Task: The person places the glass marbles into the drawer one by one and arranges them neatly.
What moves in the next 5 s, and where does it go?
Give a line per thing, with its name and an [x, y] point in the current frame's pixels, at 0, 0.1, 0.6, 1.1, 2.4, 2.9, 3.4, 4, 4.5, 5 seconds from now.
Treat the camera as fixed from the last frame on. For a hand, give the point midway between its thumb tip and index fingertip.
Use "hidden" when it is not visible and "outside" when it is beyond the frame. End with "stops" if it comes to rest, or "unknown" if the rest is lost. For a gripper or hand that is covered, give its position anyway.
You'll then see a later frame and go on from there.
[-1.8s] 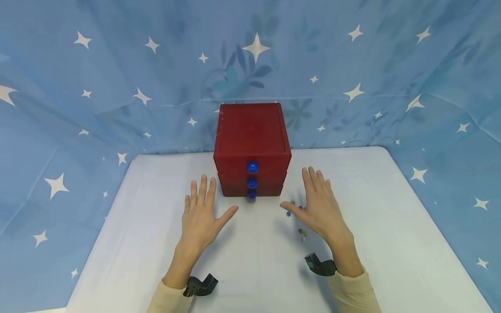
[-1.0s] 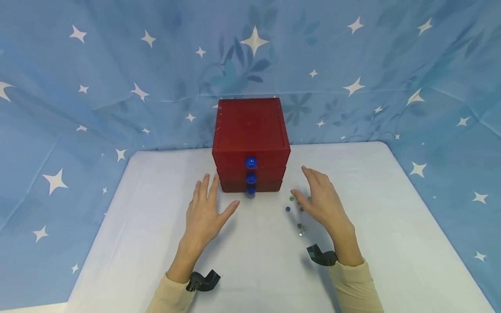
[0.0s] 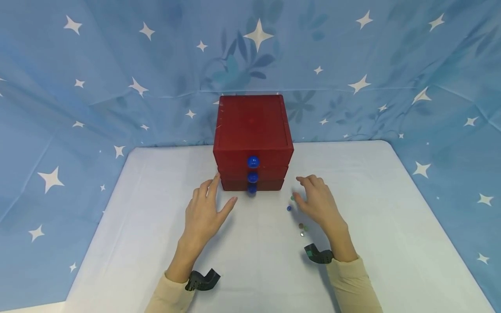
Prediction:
left hand: [231, 187] [230, 186] [239, 181] [250, 174] [260, 163] [260, 164] [260, 167] [260, 170] [260, 175] [261, 179]
right hand: [301, 187] [300, 187] [298, 190] [299, 184] [297, 194] [297, 198] stops

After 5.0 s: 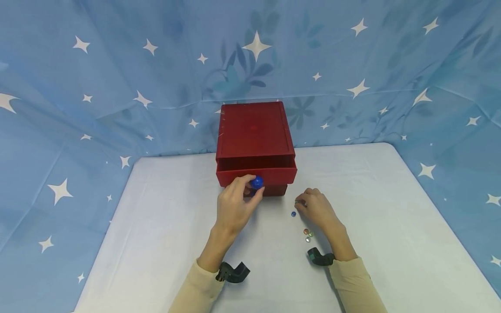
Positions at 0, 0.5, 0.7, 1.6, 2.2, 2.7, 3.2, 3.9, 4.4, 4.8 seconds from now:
pale green glass marble: [297, 203] [297, 203] [297, 203] [297, 203] [297, 203] [297, 203] [297, 203] [296, 202] [299, 197] [301, 192]
left hand: [263, 184] [263, 189] [263, 191] [262, 194] [247, 191] [221, 180] [217, 162] stops
right hand: [301, 205] [301, 205] [301, 205] [300, 205] [300, 205] [301, 205] [301, 204] [300, 205] [302, 200] [304, 194]

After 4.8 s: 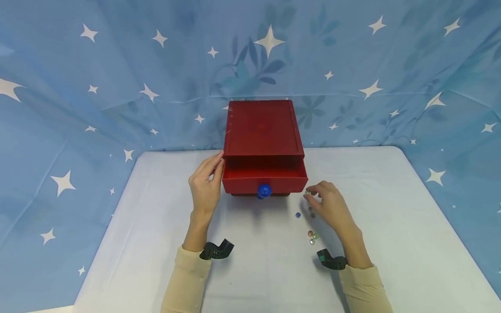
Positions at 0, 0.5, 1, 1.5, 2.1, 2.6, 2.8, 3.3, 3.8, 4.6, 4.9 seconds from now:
pale green glass marble: [308, 193] [312, 188] [314, 186] [322, 181] [327, 179] [327, 179] [327, 179] [326, 179] [311, 168] [294, 160] [292, 160]
right hand: [310, 195] [315, 190] [318, 188] [325, 184] [331, 181] [333, 179] [332, 179] [331, 180] [314, 170] [298, 163] [295, 162]

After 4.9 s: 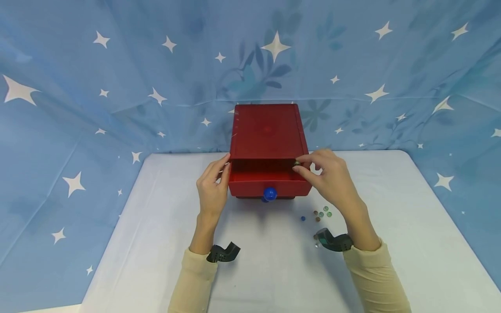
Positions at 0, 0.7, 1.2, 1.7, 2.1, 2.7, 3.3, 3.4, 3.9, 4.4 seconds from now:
right hand: [300, 166] [296, 170] [296, 172] [298, 167] [302, 165] [309, 162] [314, 165] [315, 166] [319, 169] [322, 174]

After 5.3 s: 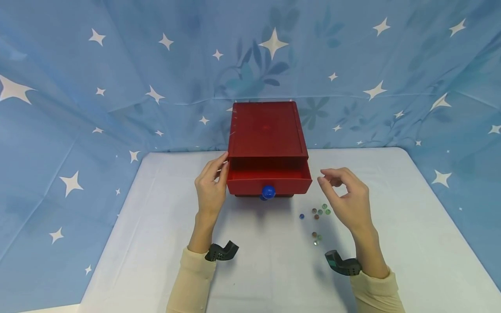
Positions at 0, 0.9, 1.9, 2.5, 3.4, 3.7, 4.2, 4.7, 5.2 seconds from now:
right hand: [326, 178] [321, 187] [314, 194] [310, 200] [308, 206] [307, 209] [306, 214] [306, 217] [305, 218]

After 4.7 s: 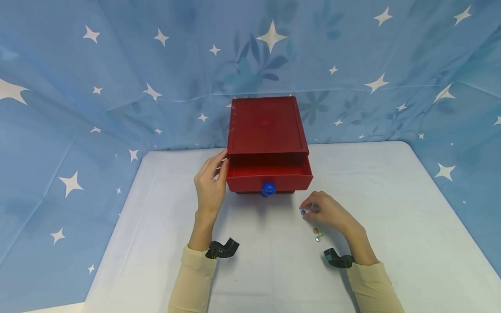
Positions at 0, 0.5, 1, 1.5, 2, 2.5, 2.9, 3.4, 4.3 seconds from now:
blue glass marble: [303, 212] [303, 211] [303, 211] [303, 210] [305, 206] [305, 205] [306, 204] [307, 201] [312, 197]
right hand: [307, 214] [307, 215] [307, 215] [307, 213] [308, 210] [309, 209] [310, 207] [311, 204] [317, 200]

